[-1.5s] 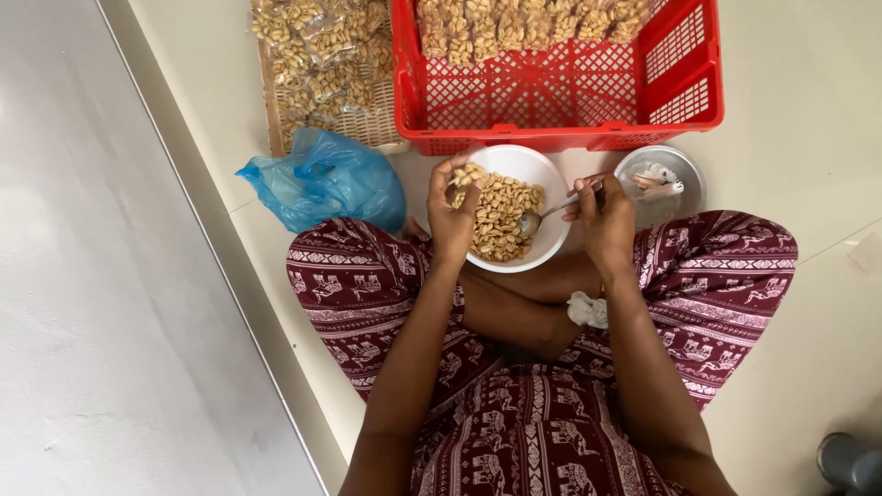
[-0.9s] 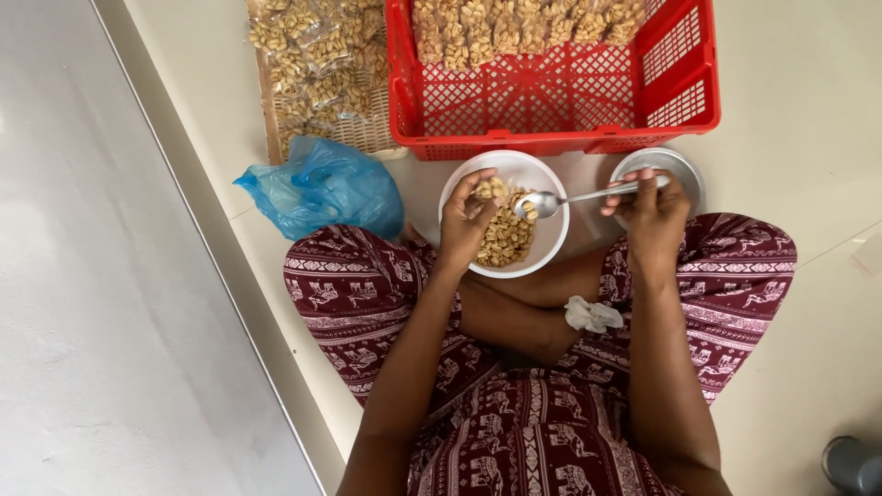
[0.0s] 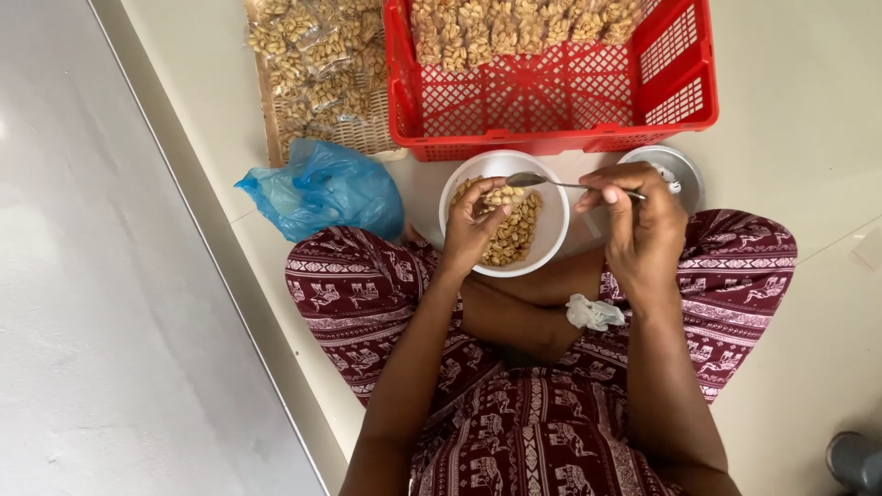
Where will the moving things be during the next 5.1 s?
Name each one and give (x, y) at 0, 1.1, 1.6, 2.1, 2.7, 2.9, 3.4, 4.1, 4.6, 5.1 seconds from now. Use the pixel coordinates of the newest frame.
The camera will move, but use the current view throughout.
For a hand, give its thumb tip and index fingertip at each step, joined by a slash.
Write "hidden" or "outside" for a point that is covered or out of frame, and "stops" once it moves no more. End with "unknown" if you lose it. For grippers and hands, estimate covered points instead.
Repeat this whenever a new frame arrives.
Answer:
metal spoon: (571, 186) (546, 201) (543, 193) stops
small clear peanut packet: (503, 197) (517, 199) (516, 220) (513, 216) (514, 205) (509, 205) (555, 105) (565, 42) stops
left hand: (508, 206)/(505, 179) (517, 211)/(512, 186) (517, 207)/(515, 205) (506, 197)/(508, 210) (507, 194)/(508, 193) (502, 190)/(501, 190) (478, 179)/(483, 173) (496, 179)/(498, 174) (499, 181)/(501, 175) (503, 189)/(504, 182)
right hand: (615, 180)/(602, 185) (547, 203)/(549, 182) (520, 208)/(523, 201) (515, 200)/(510, 194) (524, 190)/(523, 186) (519, 188)/(520, 184) (577, 93)/(580, 87) (582, 35)/(574, 36) (577, 31)/(568, 30) (614, 34)/(611, 24)

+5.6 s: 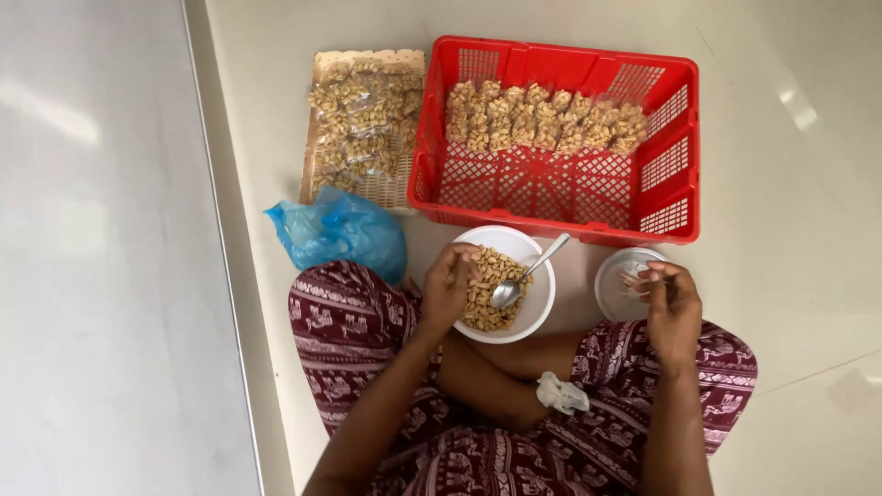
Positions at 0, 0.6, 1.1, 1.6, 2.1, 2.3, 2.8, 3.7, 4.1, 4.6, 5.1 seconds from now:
small clear peanut packet: hidden hidden hidden hidden (417, 232) (489, 266) (531, 296) (534, 303) (526, 305) stops
left hand: (463, 254)/(477, 250) (318, 235)/(313, 227) (347, 238)/(340, 227) (309, 215)/(313, 221) (405, 236)/(407, 232) (484, 263)/(486, 258) (528, 297)/(529, 292) (525, 303)/(519, 300) (522, 311)/(521, 299) (510, 311)/(514, 290) (518, 306)/(533, 272)
right hand: (656, 273)/(650, 265) (663, 268)/(658, 261) (659, 275)/(651, 267) (653, 275)/(645, 266) (602, 279)/(593, 275) (566, 287)/(563, 276) (542, 293)/(543, 284) (532, 305)/(543, 297) (531, 307)/(534, 301) (521, 316)/(517, 313) (524, 313)/(515, 290)

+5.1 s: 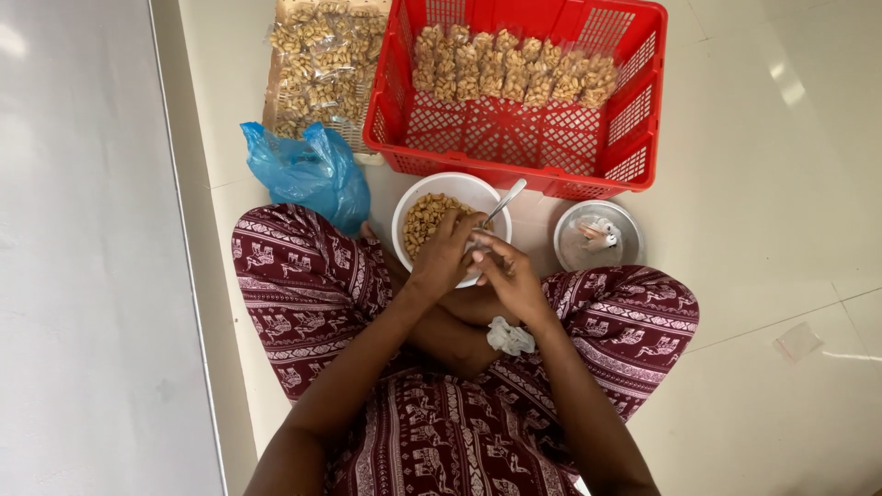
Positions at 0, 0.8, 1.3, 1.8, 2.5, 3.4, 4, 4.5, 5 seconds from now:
metal spoon: (492, 215) (492, 215) (509, 215) (493, 228) (517, 226) (460, 209) (464, 209) (486, 242) (512, 231)
small clear peanut packet: (473, 247) (423, 221) (403, 215) (407, 218) (417, 218) (423, 219) (422, 220) (405, 211) (406, 211)
left hand: (473, 252)/(488, 216) (444, 229)/(431, 204) (419, 214)/(404, 196) (423, 216)/(410, 200) (433, 222)/(417, 203) (435, 223)/(421, 199) (438, 225)/(421, 202) (418, 210)/(401, 196) (421, 214)/(403, 196)
right hand: (473, 253)/(466, 232) (512, 197)/(533, 185) (540, 211)/(522, 209) (520, 219)/(503, 223) (566, 216)/(542, 215) (473, 211)/(459, 207) (483, 210)/(470, 208) (507, 229)/(496, 236) (556, 227)/(535, 224)

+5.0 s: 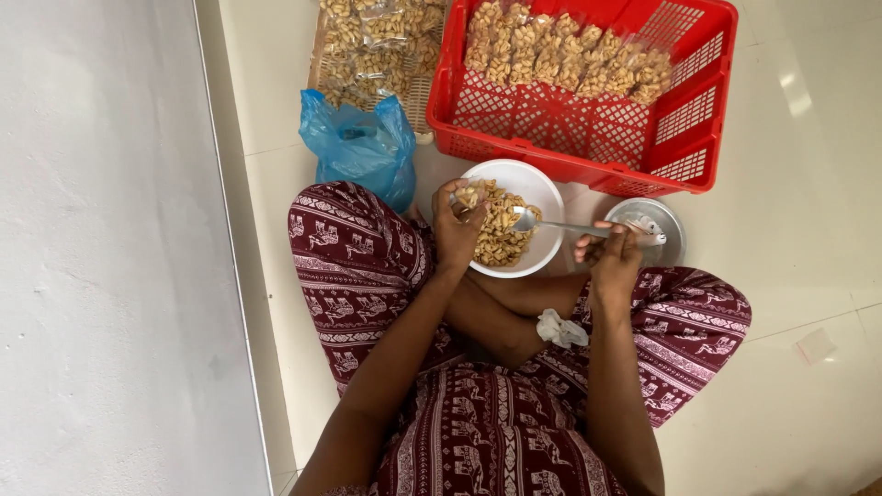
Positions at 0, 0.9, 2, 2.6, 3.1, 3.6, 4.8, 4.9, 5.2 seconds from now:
metal spoon: (568, 226) (539, 204) (556, 235) (601, 201) (604, 211) (574, 200) (573, 200) (583, 195) (570, 197)
small clear peanut packet: (467, 198) (491, 210) (480, 190) (504, 200) (503, 200) (504, 206) (516, 206) stops
left hand: (483, 202)/(465, 183) (505, 215)/(492, 191) (489, 196)/(473, 176) (499, 199)/(499, 179) (498, 198)/(498, 176) (493, 200)/(500, 195) (511, 221)/(513, 194) (512, 220)/(513, 192) (518, 224)/(519, 201)
right hand: (624, 226)/(599, 221) (576, 209)/(559, 204) (602, 232)/(580, 229) (677, 213)/(652, 202) (679, 214)/(652, 207) (625, 197)/(605, 192) (620, 198)/(599, 198) (636, 197)/(613, 194) (620, 196)/(599, 196)

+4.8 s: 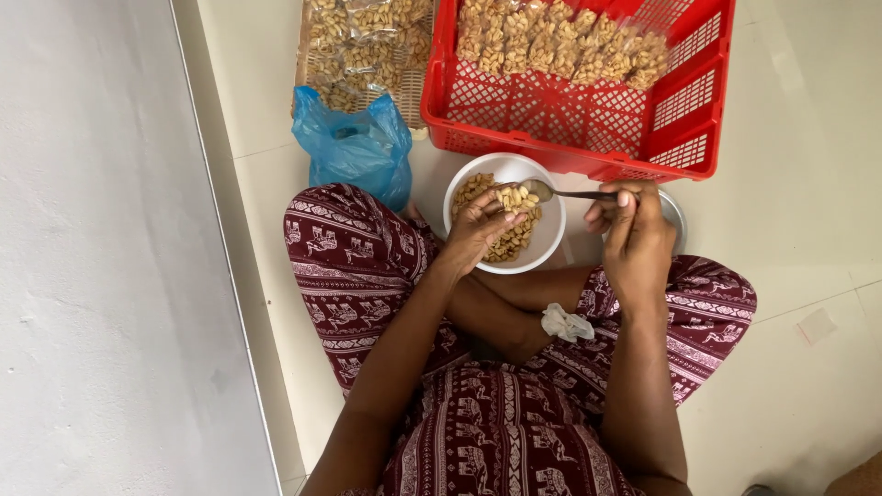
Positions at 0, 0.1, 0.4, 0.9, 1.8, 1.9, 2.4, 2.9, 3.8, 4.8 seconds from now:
metal spoon: (579, 194) (589, 189) (576, 191) (601, 198) (601, 196) (612, 193) (563, 200) (565, 200) (557, 200) (550, 214)
small clear peanut packet: (517, 200) (516, 197) (518, 203) (517, 200) (510, 196) (512, 197) (510, 202) (510, 204) (512, 205) (525, 218)
left hand: (513, 216)/(513, 187) (513, 214)/(514, 186) (520, 218)/(520, 195) (509, 204)/(506, 175) (498, 203)/(500, 180) (497, 204)/(498, 181) (502, 201)/(505, 180) (504, 206)/(506, 182) (508, 208)/(510, 184) (524, 228)/(517, 211)
right hand: (627, 190)/(606, 191) (645, 190)/(621, 186) (629, 189)/(606, 189) (659, 200)/(635, 195) (665, 205)/(643, 199) (673, 206)/(652, 200) (600, 208)/(585, 203) (602, 209)/(583, 205) (584, 210)/(573, 206) (533, 220)/(537, 205)

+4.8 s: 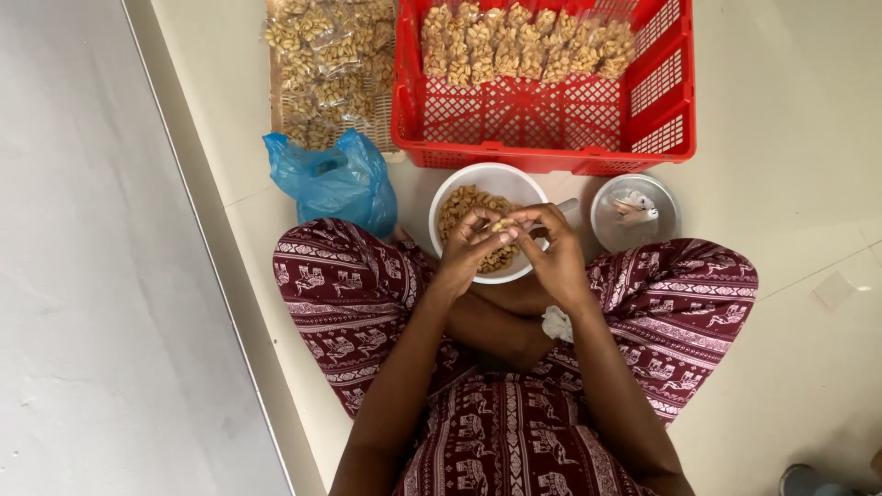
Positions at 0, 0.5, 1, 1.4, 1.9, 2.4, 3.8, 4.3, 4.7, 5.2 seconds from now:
small clear peanut packet: (504, 227) (502, 245) (497, 244) (494, 228) (499, 213) (554, 142) (584, 70) (585, 62) (586, 72) (586, 72)
left hand: (505, 237)/(497, 221) (498, 224)/(504, 224) (487, 216)/(489, 232) (477, 204)/(496, 209) (490, 213)/(493, 209) (460, 195)/(467, 190) (470, 188)/(476, 185) (474, 189)/(478, 186) (482, 206)/(489, 202) (374, 185)/(396, 181)
right hand: (511, 229)/(512, 214) (503, 236)/(512, 225) (499, 231)/(505, 233) (502, 214)/(507, 209) (499, 212)/(505, 205) (574, 144)/(578, 139) (607, 70)/(597, 64) (612, 62)/(609, 41) (674, 111)/(679, 88) (767, 232)/(790, 202)

